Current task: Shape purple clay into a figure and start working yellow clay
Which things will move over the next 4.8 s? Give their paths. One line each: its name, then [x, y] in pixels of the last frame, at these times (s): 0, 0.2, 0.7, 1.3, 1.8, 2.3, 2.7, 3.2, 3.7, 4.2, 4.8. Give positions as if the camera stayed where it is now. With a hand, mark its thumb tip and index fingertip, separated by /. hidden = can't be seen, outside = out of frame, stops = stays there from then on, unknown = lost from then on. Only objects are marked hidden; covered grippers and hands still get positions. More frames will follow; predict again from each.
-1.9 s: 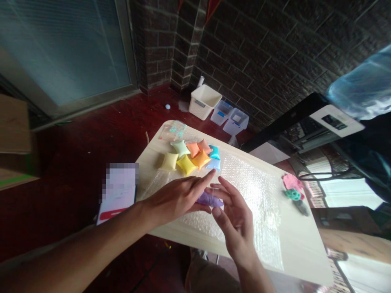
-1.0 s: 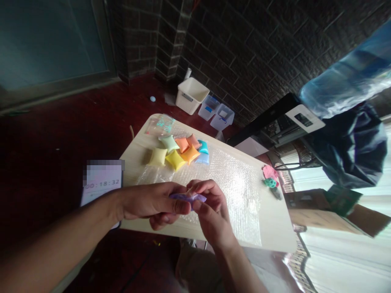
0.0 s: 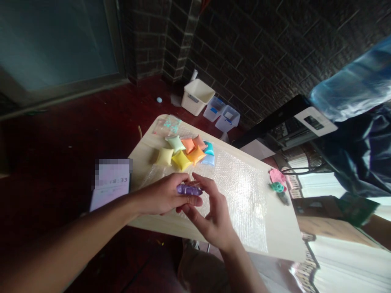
purple clay in clear plastic packet: [189, 190] [194, 194] [190, 193] [193, 185] [191, 187] [193, 183] [193, 186] [192, 190] [193, 189] [193, 187] [197, 176]
left hand: [203, 202]/[197, 189] [206, 214]/[202, 191] [203, 214]/[198, 200] [203, 180]/[193, 184] [194, 169]/[189, 184] [198, 172]/[191, 179] [196, 170]/[188, 183] [198, 176]/[186, 189] [196, 174]/[188, 189] [198, 178]/[187, 186] [191, 169]/[190, 170]
right hand: [185, 207]/[193, 177] [208, 205]/[202, 175] [205, 204]/[198, 175] [207, 191]/[203, 175] [201, 197]/[201, 177] [207, 189]/[208, 173] [200, 195]/[206, 178] [199, 198]/[204, 182] [199, 197]/[203, 182] [198, 195]/[199, 181] [202, 186]/[208, 174]

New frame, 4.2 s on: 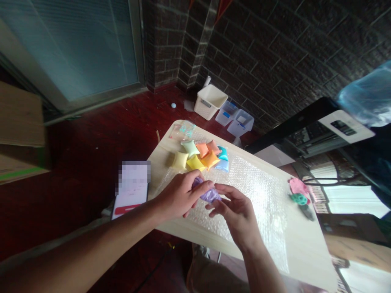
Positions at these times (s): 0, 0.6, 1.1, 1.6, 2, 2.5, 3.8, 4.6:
purple clay in clear plastic packet: [209, 193] [213, 181] [208, 187] [207, 195] [211, 192] [223, 190] [226, 202] [232, 192]
left hand: [215, 183]/[202, 192] [206, 175]/[205, 175] [206, 179]/[206, 180] [209, 185]/[210, 185] [213, 185]/[212, 179] [231, 196]/[223, 193] [235, 206]/[222, 204] [236, 195]/[221, 198]
right hand: [214, 201]/[215, 187] [217, 192]/[223, 180] [214, 194]/[215, 187] [215, 196]/[213, 194] [222, 194]/[218, 194] [236, 194]/[234, 199] [241, 201]/[238, 215] [243, 198]/[238, 214]

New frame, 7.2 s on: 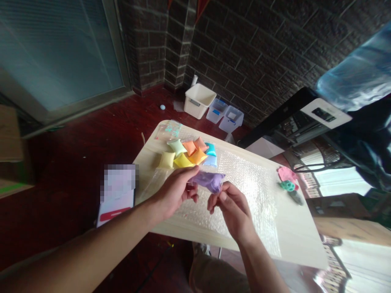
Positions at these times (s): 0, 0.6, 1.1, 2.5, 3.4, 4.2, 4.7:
left hand: [203, 167]/[199, 176] [203, 172]/[204, 171] [204, 181]/[207, 173] [200, 185]/[202, 183] [203, 187]/[204, 182] [198, 182]/[198, 182] [206, 188]/[207, 182]
right hand: [222, 193]/[217, 197] [225, 184]/[219, 194] [227, 183]/[220, 195] [222, 181]/[213, 190] [226, 181]/[218, 191] [221, 180]/[213, 191] [224, 180]/[217, 189]

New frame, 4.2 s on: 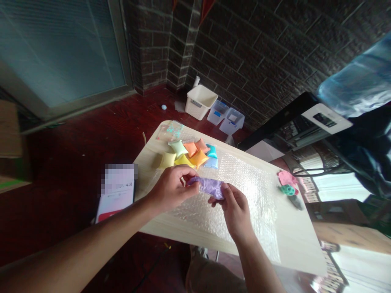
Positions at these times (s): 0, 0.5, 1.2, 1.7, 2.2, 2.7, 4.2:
lump of purple clay: hidden hidden [192, 184] [190, 179] [192, 188] [190, 185] [194, 195]
left hand: [200, 184]/[199, 183] [208, 191]/[208, 184] [202, 188]/[199, 191] [202, 185]/[199, 187] [206, 196]/[202, 191] [198, 187]/[196, 188] [213, 202]/[208, 208]

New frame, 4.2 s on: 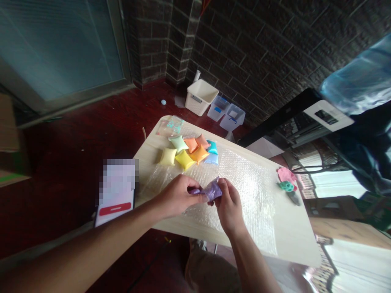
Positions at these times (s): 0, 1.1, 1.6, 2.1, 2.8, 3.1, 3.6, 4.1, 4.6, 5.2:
purple clay in clear plastic packet: [213, 190] [234, 182] [214, 188] hidden hidden hidden hidden hidden hidden [205, 192]
lump of purple clay: [194, 191] [179, 176] [181, 181] [189, 184] [201, 189] [201, 188] [189, 188] [203, 180] [212, 177] [210, 177]
left hand: [213, 198]/[208, 204] [195, 166]/[195, 168] [197, 159]/[187, 172] [217, 178]/[222, 188] [208, 182]/[212, 175] [201, 188]/[209, 171] [190, 165]/[203, 166] [196, 161]/[212, 175] [198, 164]/[212, 180] [212, 181]/[213, 170]
right hand: [219, 179]/[214, 191] [229, 178]/[229, 179] [221, 176]/[220, 184] [203, 197]/[209, 169] [202, 190]/[200, 178] [201, 189]/[199, 178] [194, 195]/[190, 184] [208, 187]/[201, 176] [214, 182]/[212, 172] [214, 177]/[211, 168]

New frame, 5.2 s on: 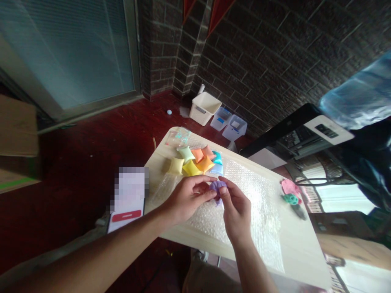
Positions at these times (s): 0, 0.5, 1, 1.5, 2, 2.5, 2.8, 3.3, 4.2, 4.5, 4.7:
left hand: [220, 192]/[220, 181] [218, 187]/[216, 183] [220, 194]/[223, 185] [220, 196]/[221, 189] [214, 185]/[216, 188] [217, 192]/[218, 191] [214, 192]/[217, 189] [215, 191]/[213, 181] [215, 190]/[214, 184] [215, 191]/[215, 186] [216, 193]/[216, 180]
right hand: [222, 187]/[218, 179] [213, 193]/[215, 181] [214, 193]/[216, 187] [221, 191]/[221, 179] [211, 194]/[213, 180] [215, 190]/[214, 186] [215, 189]/[210, 183] [213, 192]/[215, 184] [214, 191]/[214, 181] [212, 191]/[213, 185] [213, 191]/[216, 185]

